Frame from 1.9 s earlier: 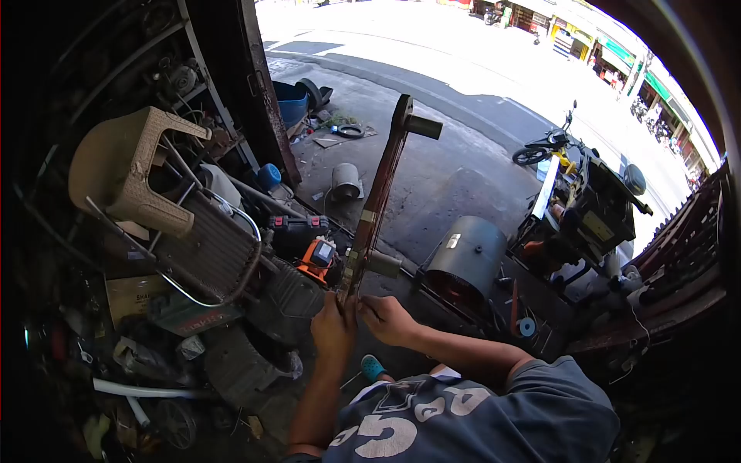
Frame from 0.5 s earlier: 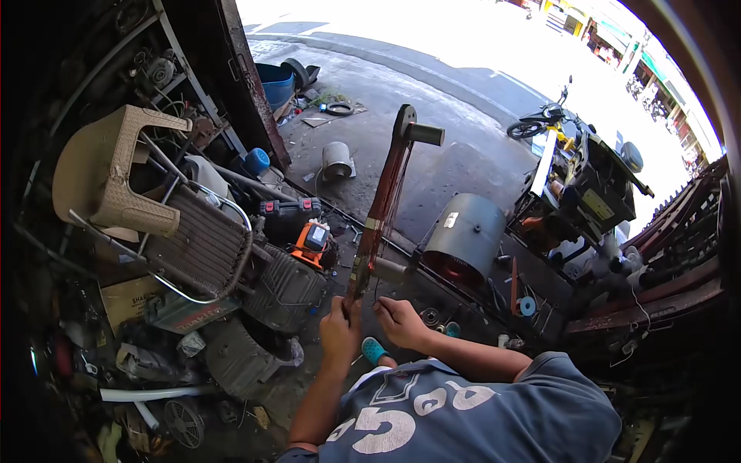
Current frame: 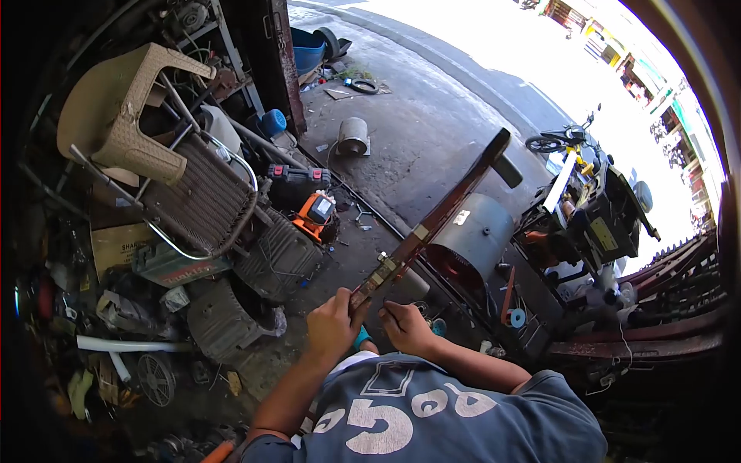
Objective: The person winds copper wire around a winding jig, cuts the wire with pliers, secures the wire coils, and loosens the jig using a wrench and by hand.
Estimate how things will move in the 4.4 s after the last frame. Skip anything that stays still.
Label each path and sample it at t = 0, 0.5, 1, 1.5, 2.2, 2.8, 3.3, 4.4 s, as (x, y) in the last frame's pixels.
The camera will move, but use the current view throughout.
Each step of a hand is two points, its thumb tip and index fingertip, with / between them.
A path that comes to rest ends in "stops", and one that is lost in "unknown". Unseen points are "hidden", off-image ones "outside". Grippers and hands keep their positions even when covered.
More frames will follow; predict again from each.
red winding jig with two pegs: (426, 229) (451, 250) (433, 243) (439, 246) (435, 184) (419, 221) (442, 246) (437, 244)
copper wire: (431, 236) (451, 262) (444, 244) (454, 253) (448, 187) (435, 227) (451, 247) (446, 247)
left hand: (367, 304)/(349, 301) (371, 313)/(353, 306) (369, 306)/(353, 303) (350, 331)/(336, 324) (370, 281)/(356, 283) (356, 300)/(337, 301) (356, 342)/(337, 336) (357, 327)/(340, 322)
right hand: (380, 315)/(384, 320) (385, 324)/(390, 331) (425, 271)/(433, 274) (583, 133)/(597, 162) (413, 256)/(422, 263) (475, 204)/(478, 214) (568, 131)/(566, 148) (560, 137)/(562, 155)

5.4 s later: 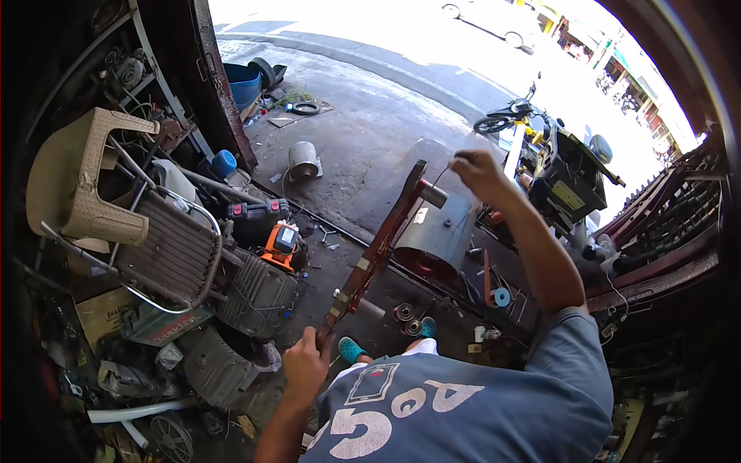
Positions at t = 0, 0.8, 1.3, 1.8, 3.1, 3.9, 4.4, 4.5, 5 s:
red winding jig with two pegs: (374, 251) (382, 233) (379, 261) (390, 244) (388, 244) (402, 257) (386, 260) (384, 262) (405, 263)
copper wire: (384, 253) (392, 231) (389, 256) (400, 246) (396, 243) (413, 260) (395, 254) (393, 259) (415, 266)
left hand: (332, 337)/(316, 342) (350, 317)/(337, 323) (337, 340)/(324, 345) (348, 335)/(334, 338) (355, 319)/(340, 326) (352, 340)/(337, 343) (357, 320)/(340, 326) (353, 324)/(336, 330) (351, 347)/(336, 350)
right hand: (448, 161)/(449, 173) (362, 317)/(366, 320) (447, 180)/(448, 190) (409, 241)/(412, 248) (369, 310)/(365, 306) (465, 185)/(463, 198) (369, 314)/(371, 318) (392, 278)/(396, 284) (480, 171)/(479, 184)

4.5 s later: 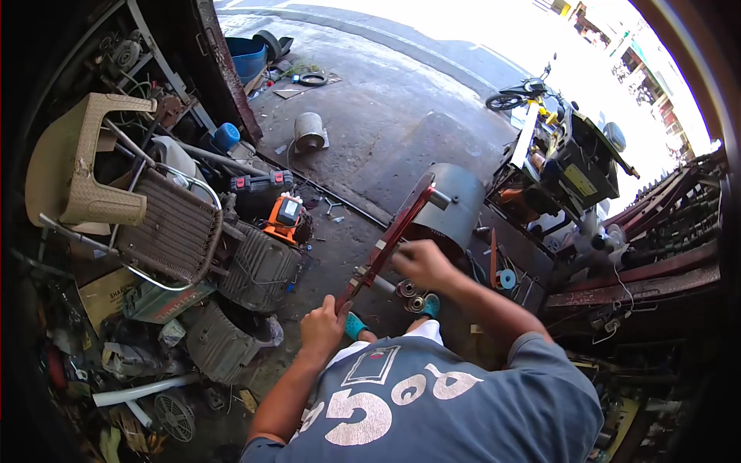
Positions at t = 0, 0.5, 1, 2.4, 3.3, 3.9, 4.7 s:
red winding jig with two pegs: (386, 240) (407, 243) (379, 227) (388, 245) (369, 243) (374, 231) (394, 261)
copper wire: (395, 237) (419, 245) (390, 223) (401, 248) (379, 242) (389, 228) (406, 259)
left hand: (351, 305)/(334, 310) (346, 331)/(330, 333) (349, 296)/(333, 304) (330, 339)/(314, 343) (333, 317)/(316, 322) (338, 307)/(324, 315) (343, 342)/(326, 346)
right hand: (392, 258)/(397, 264) (492, 148)/(490, 161) (360, 296)/(366, 300) (482, 135)/(481, 150) (418, 189)/(423, 193) (380, 271)/(377, 273) (485, 151)/(489, 166)

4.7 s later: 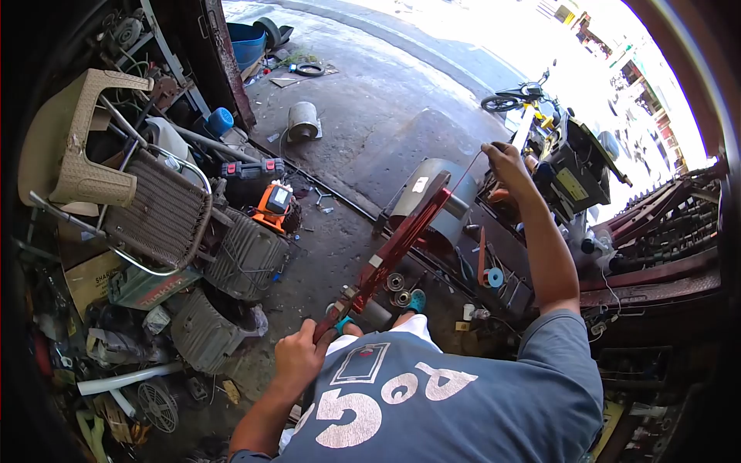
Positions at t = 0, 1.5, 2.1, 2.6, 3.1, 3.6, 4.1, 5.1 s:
red winding jig with two pegs: (387, 250) (380, 219) (382, 251) (386, 229) (383, 242) (407, 259) (384, 242) (388, 246)
copper wire: (398, 250) (393, 219) (393, 249) (398, 228) (394, 239) (413, 258) (393, 235) (396, 243)
left hand: (333, 332)/(315, 335) (341, 296)/(328, 301) (338, 316)/(321, 320) (344, 303)/(328, 309) (344, 303)/(325, 308) (339, 337)/(319, 339) (352, 299)/(336, 306) (356, 299)/(340, 308)
right hand: (483, 147)/(486, 162) (386, 254)/(386, 262) (461, 167)/(462, 178) (393, 263)/(390, 263) (402, 246)/(404, 250) (478, 190)/(474, 197) (360, 302)/(363, 305) (367, 300)/(365, 299)

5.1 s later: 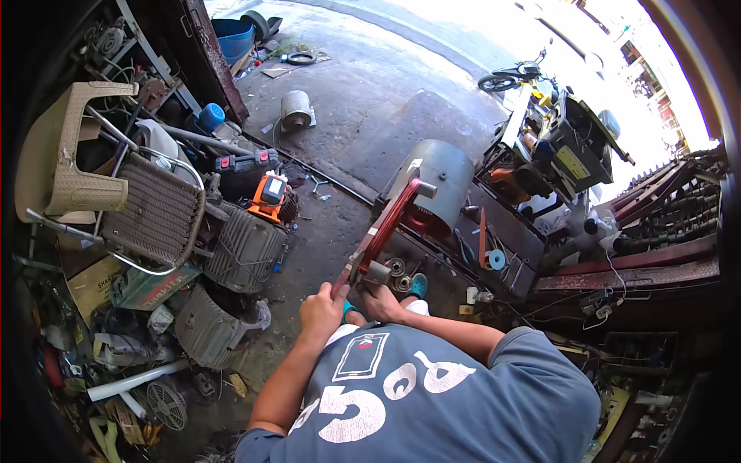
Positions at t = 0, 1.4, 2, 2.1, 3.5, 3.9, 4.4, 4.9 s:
red winding jig with two pegs: (377, 231) (370, 225) (364, 245) (362, 246) (227, 182) (224, 163) (204, 131) (305, 135)
copper wire: (388, 228) (381, 221) (369, 243) (365, 245) (224, 163) (224, 144) (196, 127) (240, 168)
left hand: (346, 288)/(331, 298) (338, 287)/(322, 296) (331, 304)/(315, 311) (330, 301)/(315, 308) (236, 239)/(255, 250) (231, 228)/(258, 240) (239, 223)/(248, 231) (292, 249)/(279, 247)
right hand: (360, 288)/(359, 287) (351, 294)/(358, 295) (408, 210)/(419, 216) (390, 235)/(404, 236) (293, 335)/(294, 340) (295, 319)/(294, 331) (280, 328)/(277, 341) (197, 312)/(201, 313)

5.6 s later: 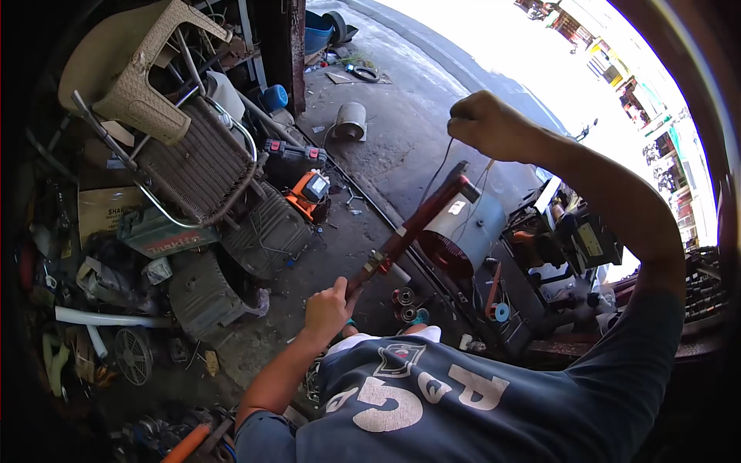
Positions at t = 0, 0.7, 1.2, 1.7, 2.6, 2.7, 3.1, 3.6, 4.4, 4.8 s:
red winding jig with two pegs: (408, 229) (435, 241) (435, 244) (438, 207) (452, 262) (453, 263) (455, 233) (440, 222) (431, 212) (424, 229)
copper wire: (420, 223) (450, 240) (449, 243) (447, 205) (459, 267) (457, 268) (453, 239) (451, 222) (441, 211) (439, 227)
left hand: (359, 291)/(343, 291) (358, 326)/(342, 322) (352, 333)/(342, 331) (393, 284)/(378, 291) (373, 331)/(358, 327) (372, 332)/(358, 328) (392, 303)/(377, 304) (396, 271)/(377, 275) (391, 262)/(372, 268) (377, 283)/(359, 285)
right hand: (449, 130)/(474, 140) (558, 112)/(566, 130) (553, 148)/(554, 163) (411, 284)/(413, 302) (572, 175)/(575, 189) (571, 175)/(574, 188) (476, 231)/(467, 233) (408, 274)/(408, 284) (378, 307)/(383, 308) (453, 217)/(457, 222)

